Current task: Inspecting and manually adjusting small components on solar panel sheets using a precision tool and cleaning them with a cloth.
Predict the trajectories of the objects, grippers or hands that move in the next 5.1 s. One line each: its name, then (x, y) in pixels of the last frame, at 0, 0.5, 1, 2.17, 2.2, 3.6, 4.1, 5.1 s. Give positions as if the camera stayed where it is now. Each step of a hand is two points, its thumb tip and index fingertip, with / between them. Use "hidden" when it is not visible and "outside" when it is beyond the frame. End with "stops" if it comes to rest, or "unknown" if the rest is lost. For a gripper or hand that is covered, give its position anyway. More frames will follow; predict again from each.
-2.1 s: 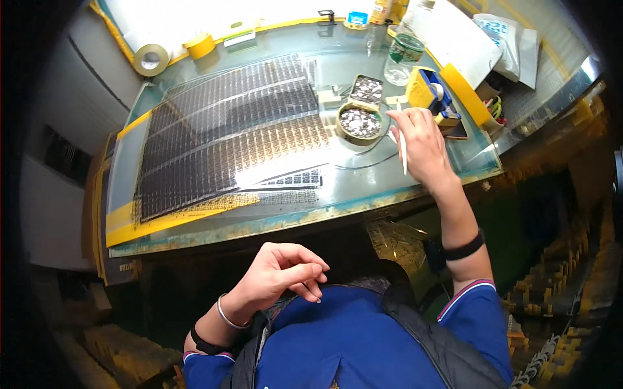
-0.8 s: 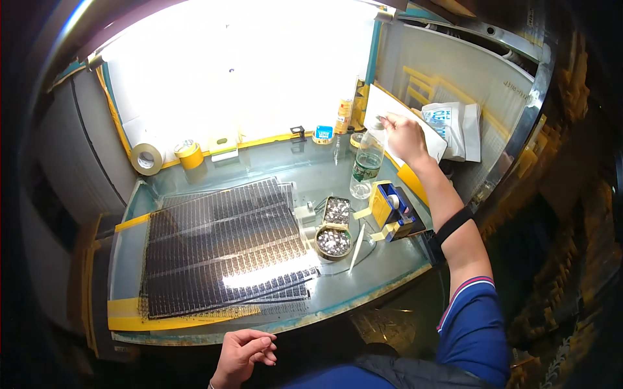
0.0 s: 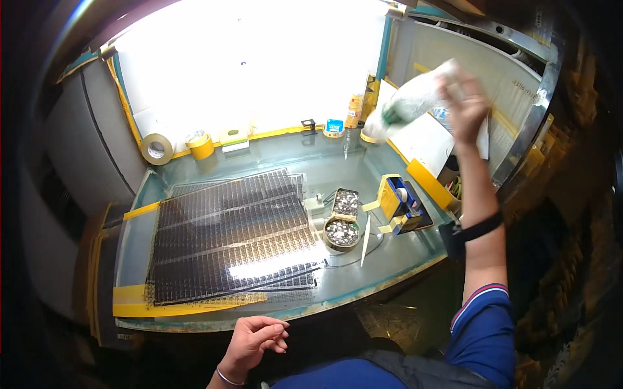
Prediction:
white craft knife: (366, 239) (366, 239) (366, 239) (366, 239) (366, 239) (366, 239) (366, 239) (318, 320)
clear plastic bottle with green label: (409, 103) (380, 155) stops
folded white cloth: hidden hidden (306, 305) (381, 241) (382, 242) (378, 246) stops
stack of dark grid-patterned film sheets: (231, 237) (231, 237) (231, 237) (231, 237) (231, 237) (229, 241) (228, 248) (220, 246)
left hand: (276, 327)/(284, 324) (293, 319)/(300, 318) (305, 307)/(314, 309) (322, 259)/(325, 265) (326, 245)/(328, 249) (286, 305)/(274, 271) (296, 318)/(285, 300) (266, 301)/(266, 294)
right hand: (445, 81)/(457, 70) (391, 115)/(394, 110) (327, 307)/(312, 298) (385, 246)/(383, 235) (384, 246)/(382, 235) (334, 298)/(332, 293) (372, 238)/(375, 228) (294, 310)/(288, 300)

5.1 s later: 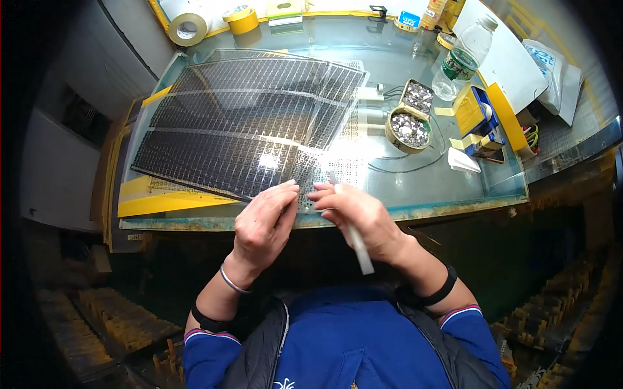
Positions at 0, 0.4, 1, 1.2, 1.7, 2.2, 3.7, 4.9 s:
white craft knife: (354, 236) (393, 229) (384, 242) (386, 242) (379, 244) (381, 216) (399, 217) (399, 226)
left hand: (292, 199)/(294, 189) (317, 203)/(316, 185) (324, 235)/(322, 211) (324, 235)/(323, 211) (323, 233)/(324, 214) (326, 215)/(321, 210) (335, 207)/(335, 196) (348, 213)/(352, 205)
right hand: (326, 218)/(322, 203) (367, 238)/(358, 204) (360, 232)/(357, 226) (360, 231)/(357, 226) (357, 232)/(354, 227) (357, 199)/(356, 188) (355, 206)/(367, 191) (355, 214)/(371, 205)

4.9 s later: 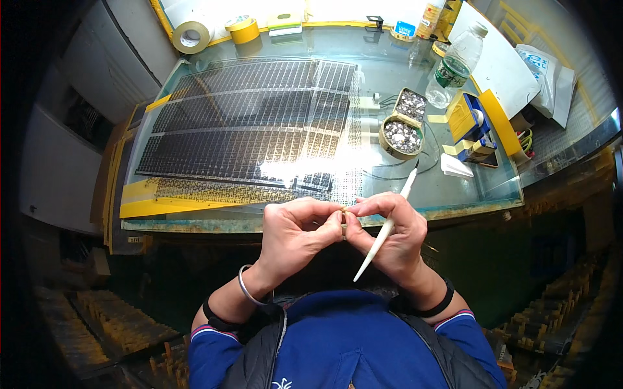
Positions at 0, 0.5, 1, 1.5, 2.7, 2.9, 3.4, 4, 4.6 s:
white craft knife: (387, 226) (452, 225) (511, 239) (430, 185) (454, 152) stops
folded white cloth: (456, 166) (456, 166) (456, 166) (456, 166) (349, 233) (359, 237) (356, 227) (429, 181) (414, 165)
left hand: (341, 216)/(345, 208) (329, 204)/(338, 212) (319, 209)/(327, 212) (325, 230)/(334, 231) (335, 228)/(349, 231) (333, 229)/(346, 232) (332, 229)/(352, 227) (340, 220)/(361, 219) (410, 102)/(408, 98)
right hand: (348, 217)/(363, 208) (427, 201)/(440, 200) (510, 223)/(513, 227) (431, 176)/(435, 156) (369, 241)/(353, 221) (369, 234)/(360, 224) (370, 227)/(361, 212) (425, 188)/(428, 175) (421, 178)/(422, 154)

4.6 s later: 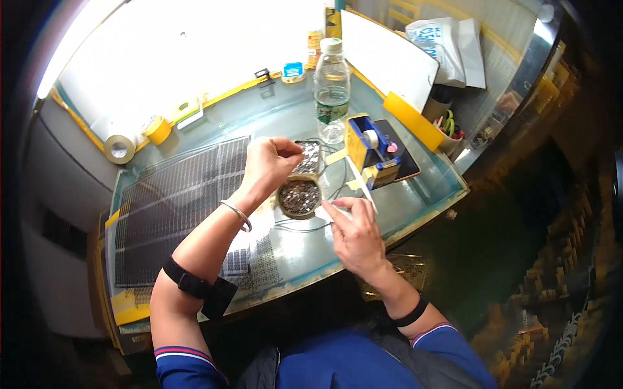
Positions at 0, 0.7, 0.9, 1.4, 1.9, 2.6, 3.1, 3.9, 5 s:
white craft knife: (360, 182) (360, 182) (360, 182) (360, 182) (360, 182) (360, 182) (360, 182) hidden (295, 308)
folded white cloth: (328, 213) (336, 212) (337, 215) stops
stack of dark grid-patterned film sheets: (177, 209) (177, 209) (177, 209) (192, 242) (192, 252) (184, 269) (186, 271) (156, 263) (156, 263)
left hand: (301, 155)/(300, 151) (278, 162)/(275, 158) (237, 242)/(227, 208) (252, 316)/(243, 293) (233, 327)/(233, 314) (197, 363)/(195, 361) (183, 360)/(183, 359) (244, 347)/(229, 318) (252, 314)/(242, 298)
right hand: (337, 224)/(327, 203) (335, 228)/(328, 199) (334, 245)/(326, 220) (273, 318)/(262, 306) (268, 333)/(257, 330) (281, 290)/(276, 279) (292, 302)/(286, 305) (368, 185)/(359, 171) (273, 301)/(260, 297)

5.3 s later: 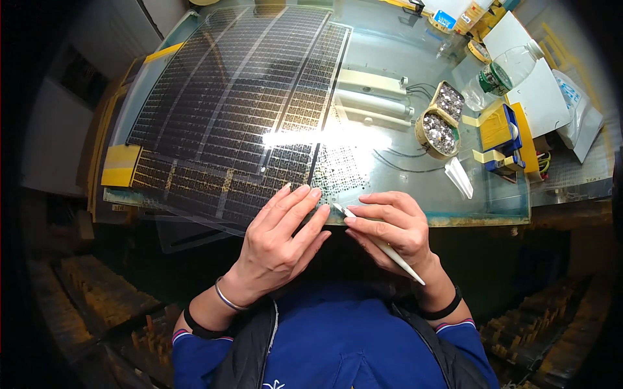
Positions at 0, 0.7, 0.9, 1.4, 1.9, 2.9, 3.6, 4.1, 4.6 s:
white craft knife: (382, 245) (369, 248) (398, 227) (369, 223) (412, 229) (417, 245) (416, 246) (424, 230) (466, 242)
left hand: (322, 234)/(326, 208) (325, 234)/(329, 210) (325, 225)/(325, 209) (329, 196)/(329, 192) (350, 197)/(351, 198) (365, 218)/(370, 200) (362, 218)/(366, 206) (351, 205)/(361, 208) (353, 170)/(345, 190)
right hand: (360, 229)/(355, 219) (353, 222)/(352, 215) (366, 199)/(369, 190) (339, 207)/(347, 190) (365, 207)/(378, 185) (376, 216)/(399, 211) (374, 222)/(399, 220) (378, 213)/(392, 200) (434, 218)/(450, 214)

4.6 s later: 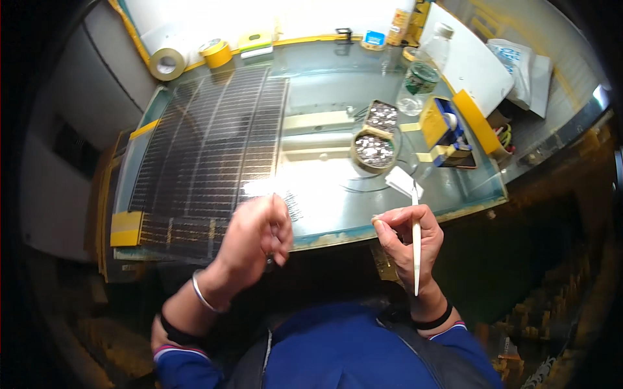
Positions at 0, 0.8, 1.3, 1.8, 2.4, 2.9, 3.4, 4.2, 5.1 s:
white craft knife: (417, 240) (491, 251) (496, 240) (354, 257) (347, 263) (363, 238) (335, 232) (366, 233) (364, 248)
left hand: (287, 204)/(283, 220) (373, 111)/(374, 107) (285, 247)/(284, 222) (304, 264)/(295, 236) (302, 261)/(301, 237) (303, 252)/(298, 236) (301, 219)/(299, 215) (308, 221)/(313, 220) (315, 236)/(315, 224)
right hand: (376, 226)/(391, 219) (484, 225)/(489, 229) (497, 218)/(499, 214) (330, 247)/(325, 237) (327, 247)/(323, 241) (331, 222)/(333, 214) (309, 227)/(313, 212) (322, 222)/(331, 209) (323, 235)/(337, 228)

